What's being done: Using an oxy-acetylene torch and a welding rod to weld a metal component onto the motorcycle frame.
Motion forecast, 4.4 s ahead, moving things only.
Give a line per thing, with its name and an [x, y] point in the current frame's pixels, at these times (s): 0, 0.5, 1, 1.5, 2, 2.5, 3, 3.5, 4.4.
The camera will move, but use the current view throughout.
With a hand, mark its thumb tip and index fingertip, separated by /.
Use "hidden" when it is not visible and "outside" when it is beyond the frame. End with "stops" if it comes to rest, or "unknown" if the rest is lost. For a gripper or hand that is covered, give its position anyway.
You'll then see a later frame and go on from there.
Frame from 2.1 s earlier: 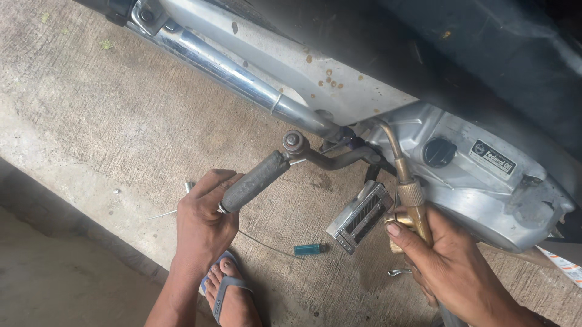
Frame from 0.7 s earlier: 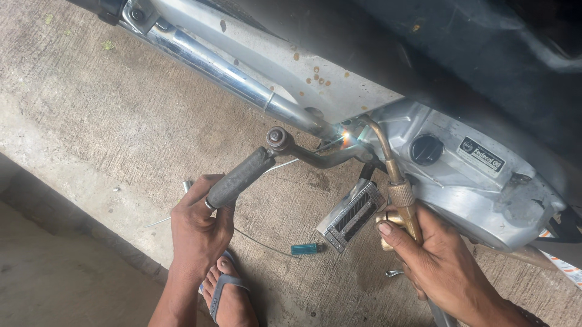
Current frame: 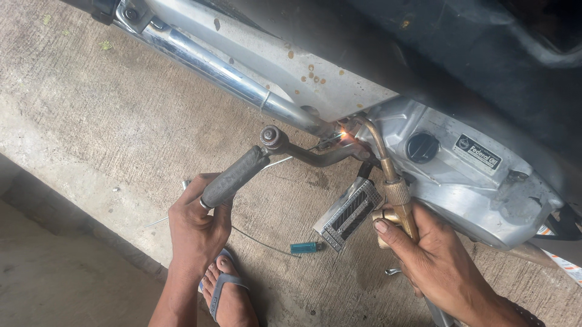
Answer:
right hand: [384, 230]/[376, 222] [383, 230]/[377, 220] [381, 228]/[375, 218] [382, 228]/[377, 224] [382, 232]/[380, 223] [382, 234]/[380, 231] stops

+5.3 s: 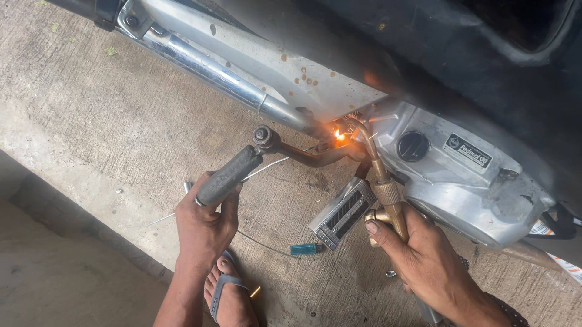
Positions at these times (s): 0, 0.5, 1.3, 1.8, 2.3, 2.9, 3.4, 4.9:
left hand: [237, 189]/[237, 184] [238, 190]/[238, 184] [237, 191]/[239, 189] [238, 189]/[240, 187] [242, 190]/[248, 179] [243, 190]/[249, 179] [242, 190]/[248, 184] [244, 191]/[249, 186]

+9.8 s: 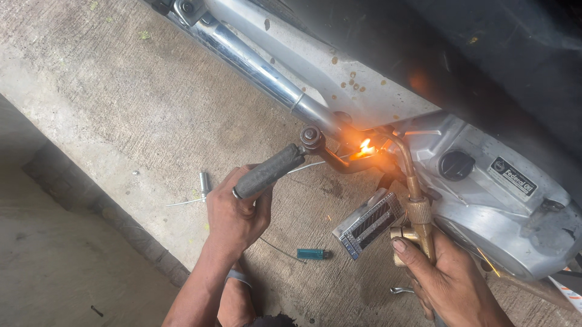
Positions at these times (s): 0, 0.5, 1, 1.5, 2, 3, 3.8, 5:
brass oxy-acetylene torch: [421, 222] [423, 223] [421, 223] [420, 222] [419, 221] [419, 221] [418, 222] [358, 300]
thin silver welding rod: [289, 173] [292, 172] [287, 174] [287, 174] [287, 173] [289, 174] [288, 175] [170, 199]
left hand: [271, 182]/[272, 178] [273, 182]/[272, 180] [272, 185]/[278, 185] [272, 184]/[277, 186] [272, 183]/[281, 183] [277, 184]/[287, 179] [277, 186]/[286, 181] [172, 202]/[178, 203]
right hand: [401, 250]/[393, 237] [403, 251]/[397, 247] [403, 253]/[397, 252] [402, 251]/[395, 250] [401, 250]/[395, 243] [400, 248]/[391, 236] [401, 251]/[395, 247] [361, 318]/[348, 294]

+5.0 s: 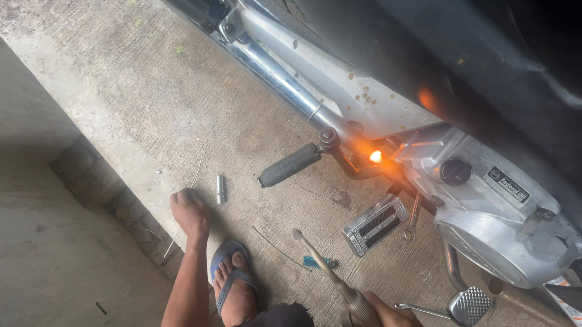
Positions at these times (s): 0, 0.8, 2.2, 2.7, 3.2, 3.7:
brass oxy-acetylene torch: [361, 309] [347, 231] [334, 229] stops
thin silver welding rod: [189, 198] [188, 195] hidden hidden [192, 164] [171, 228]
right hand: [364, 320]/[352, 297] [333, 247]/[340, 241] unknown

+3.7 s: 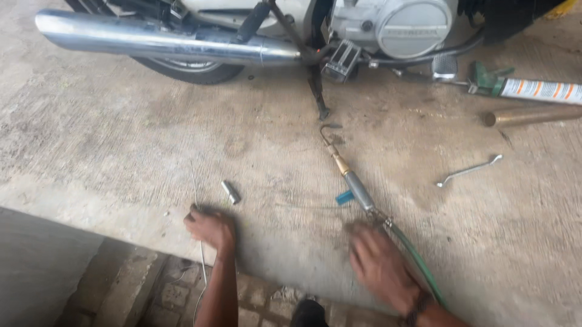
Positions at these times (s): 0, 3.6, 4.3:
brass oxy-acetylene torch: [346, 173] [284, 126] [285, 115]
thin silver welding rod: [199, 232] hidden [259, 92]
right hand: [350, 254]/[349, 230] [285, 120]/[279, 118] [288, 113]/[283, 112]

